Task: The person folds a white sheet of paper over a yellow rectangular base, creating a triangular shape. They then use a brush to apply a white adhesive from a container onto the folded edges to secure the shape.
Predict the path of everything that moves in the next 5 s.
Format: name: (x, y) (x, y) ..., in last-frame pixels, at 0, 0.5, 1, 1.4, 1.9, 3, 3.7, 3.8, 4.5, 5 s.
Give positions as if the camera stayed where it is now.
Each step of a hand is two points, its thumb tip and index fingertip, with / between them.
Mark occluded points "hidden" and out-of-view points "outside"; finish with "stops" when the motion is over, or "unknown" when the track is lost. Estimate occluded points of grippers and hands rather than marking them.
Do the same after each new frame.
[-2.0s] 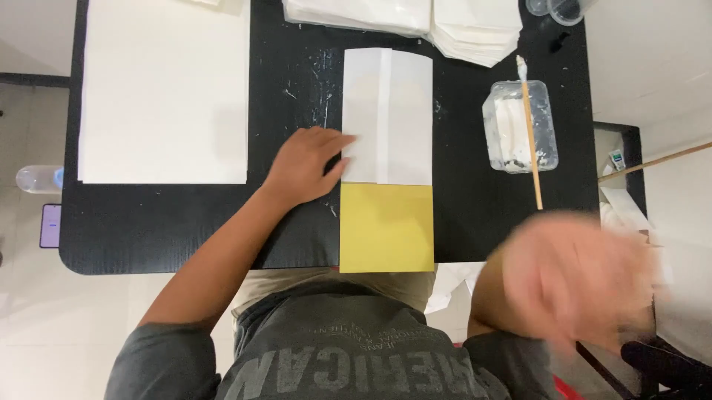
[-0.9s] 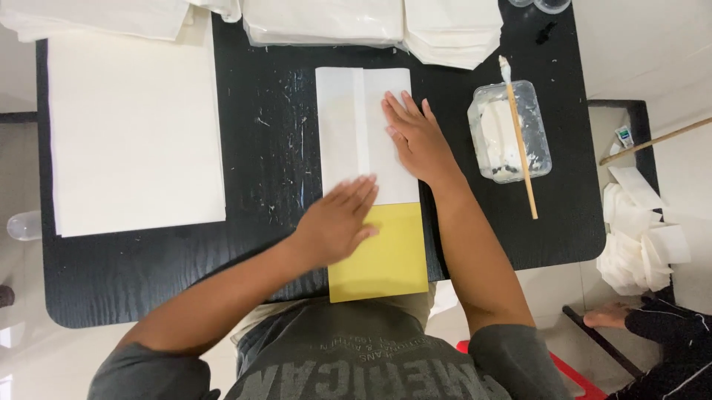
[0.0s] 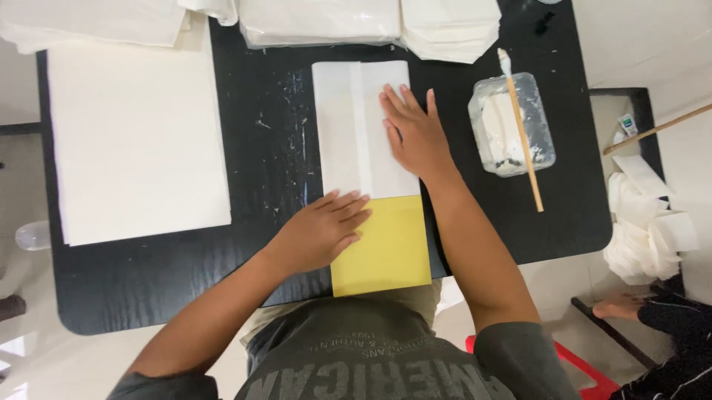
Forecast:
left hand: (358, 236)/(369, 206) (355, 154)/(355, 134) (372, 157)/(373, 119) (361, 186)/(360, 160) (343, 111)/(329, 95) (354, 118)/(335, 82) (350, 112)/(332, 96) (349, 112)/(328, 95) (341, 108)/(327, 94) (340, 102)/(332, 90)
right hand: (386, 122)/(379, 94) (381, 113)/(377, 90) (382, 112)/(376, 87) (381, 109)/(378, 87) (386, 107)/(388, 94) (382, 107)/(397, 78) (388, 106)/(391, 90) (385, 108)/(389, 92) (383, 105)/(392, 90) (383, 102)/(394, 90)

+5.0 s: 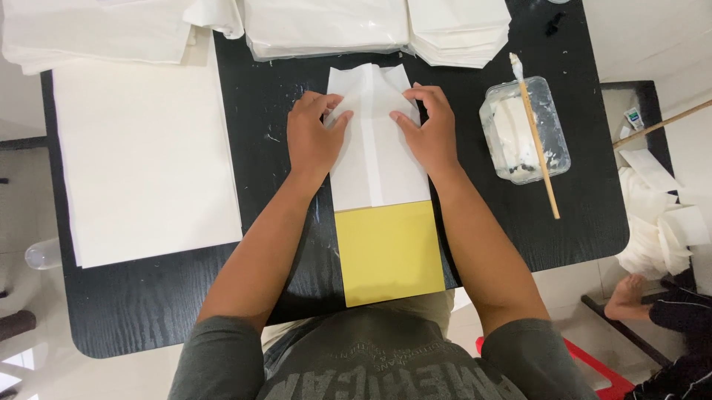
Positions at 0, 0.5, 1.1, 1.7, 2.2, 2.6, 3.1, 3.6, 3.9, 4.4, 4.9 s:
left hand: (349, 113)/(341, 101) (355, 125)/(369, 116) (372, 153)/(377, 134) (385, 142)/(383, 117) (377, 142)/(367, 133) (370, 128)/(367, 132) (384, 145)/(366, 135) (381, 143)/(368, 134) (379, 138)/(368, 149) (388, 176)/(377, 136) (387, 186)/(376, 149)
right hand: (392, 112)/(404, 99) (399, 118)/(392, 112) (408, 137)/(388, 109) (415, 129)/(402, 97) (415, 129)/(399, 97) (415, 130)/(399, 97) (414, 132)/(398, 97) (414, 133)/(398, 98) (412, 131)/(396, 100) (410, 131)/(393, 102) (380, 141)/(387, 102)

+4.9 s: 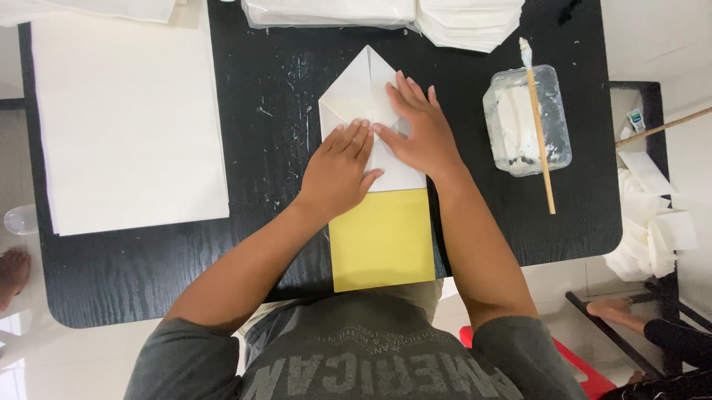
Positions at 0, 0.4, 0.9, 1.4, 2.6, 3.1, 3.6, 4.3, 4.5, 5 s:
white folded paper sheet: (373, 124) (373, 124) (372, 124) (373, 125) (373, 127) (374, 124) (373, 128) (372, 127) (371, 128) (371, 146)
yellow rectangular base board: (382, 239) (382, 239) (382, 239) (382, 239) (382, 239) (382, 239) (382, 239) (382, 239) (382, 239) (387, 257)
left hand: (381, 172)/(372, 132) (353, 147)/(363, 137) (382, 138)/(395, 69) (378, 148)/(395, 69) (377, 147)/(394, 66) (370, 164)/(370, 121) (343, 123)/(369, 96) (358, 133)/(370, 112) (357, 134)/(370, 113) (368, 143)/(369, 136)
right hand: (376, 125)/(387, 84) (368, 140)/(388, 82) (369, 148)/(394, 77) (399, 103)/(421, 61) (369, 128)/(390, 79) (374, 128)/(391, 81) (393, 129)/(374, 103) (372, 139)/(367, 138) (372, 139)/(370, 140) (375, 135)/(369, 135)

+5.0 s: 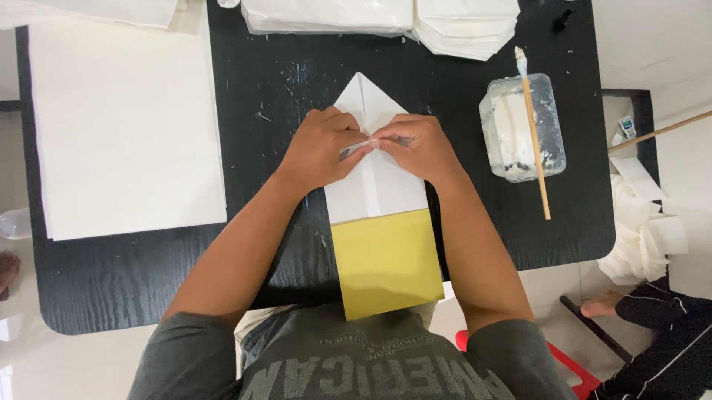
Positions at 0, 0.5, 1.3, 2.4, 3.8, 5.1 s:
white folded paper sheet: (370, 151) (371, 154) (371, 155) (375, 144) (350, 167) (373, 153)
left hand: (367, 149)/(368, 141) (361, 140)/(367, 123) (358, 148)/(361, 137) (357, 127)/(340, 70) (361, 108)/(345, 117) (353, 94)/(361, 92)
right hand: (374, 141)/(368, 140) (370, 128)/(366, 126) (379, 126)/(406, 115) (382, 125)/(403, 94) (340, 139)/(374, 134) (370, 116)/(401, 116)

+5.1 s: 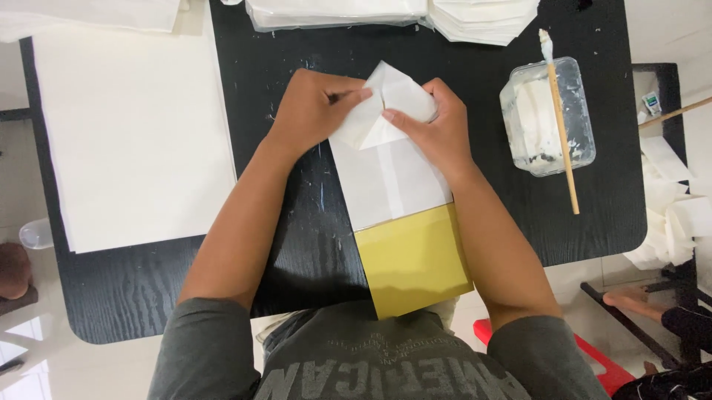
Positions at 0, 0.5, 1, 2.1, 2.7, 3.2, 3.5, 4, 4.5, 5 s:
white folded paper sheet: (389, 151) (390, 157) (394, 154) (388, 160) (384, 165) (395, 157) (394, 156) (395, 157) (411, 131) (405, 131)
yellow rectangular base board: (413, 260) (413, 260) (412, 258) (415, 260) (415, 266) (417, 261) (416, 259) (416, 261) (414, 243) (409, 237)
left hand: (367, 91)/(374, 88) (380, 102)/(395, 87) (389, 118)/(403, 108) (378, 107)/(384, 96) (378, 112)/(378, 109) (381, 112)/(381, 105) (385, 120)/(384, 101) (385, 123)/(386, 99) (400, 138)/(386, 90) (386, 130)/(390, 107)
right hand: (385, 113)/(417, 111) (382, 113)/(408, 105) (393, 109)/(415, 102) (383, 121)/(407, 109) (381, 126)/(404, 111) (393, 114)/(421, 104) (398, 108)/(418, 102) (401, 107)/(418, 107) (456, 82)/(450, 87) (431, 89)/(434, 81)

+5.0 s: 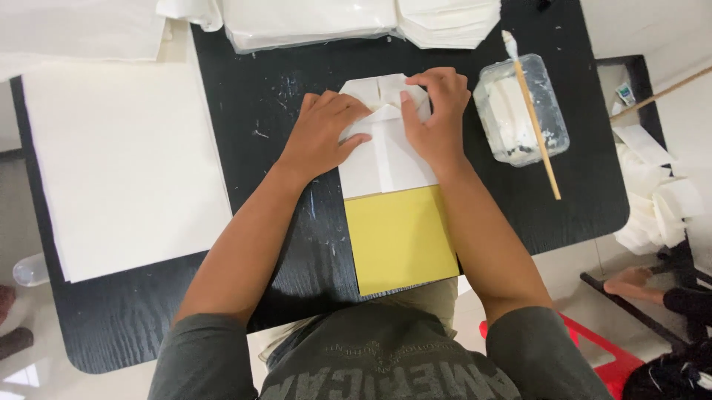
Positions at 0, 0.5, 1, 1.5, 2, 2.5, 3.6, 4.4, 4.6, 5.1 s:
wooden-handled glue brush: (532, 116) (533, 109) (546, 117) (630, 162) (677, 156) (648, 141) (653, 117) (643, 130) (640, 130) (645, 139)
left hand: (368, 137)/(369, 114) (367, 137)/(370, 115) (366, 139)/(367, 118) (365, 139)/(366, 118) (368, 137)/(368, 117) (368, 135)/(369, 116) (366, 136)/(367, 112) (366, 137)/(361, 103) stops
right hand: (405, 94)/(407, 86) (526, 114)/(528, 118) (565, 128)/(543, 120) (605, 150)/(627, 159) (671, 150)/(665, 145) (608, 125)/(622, 114) (671, 116)/(682, 105) (615, 112)/(623, 101) (610, 114)/(618, 103) (628, 123)/(634, 116)

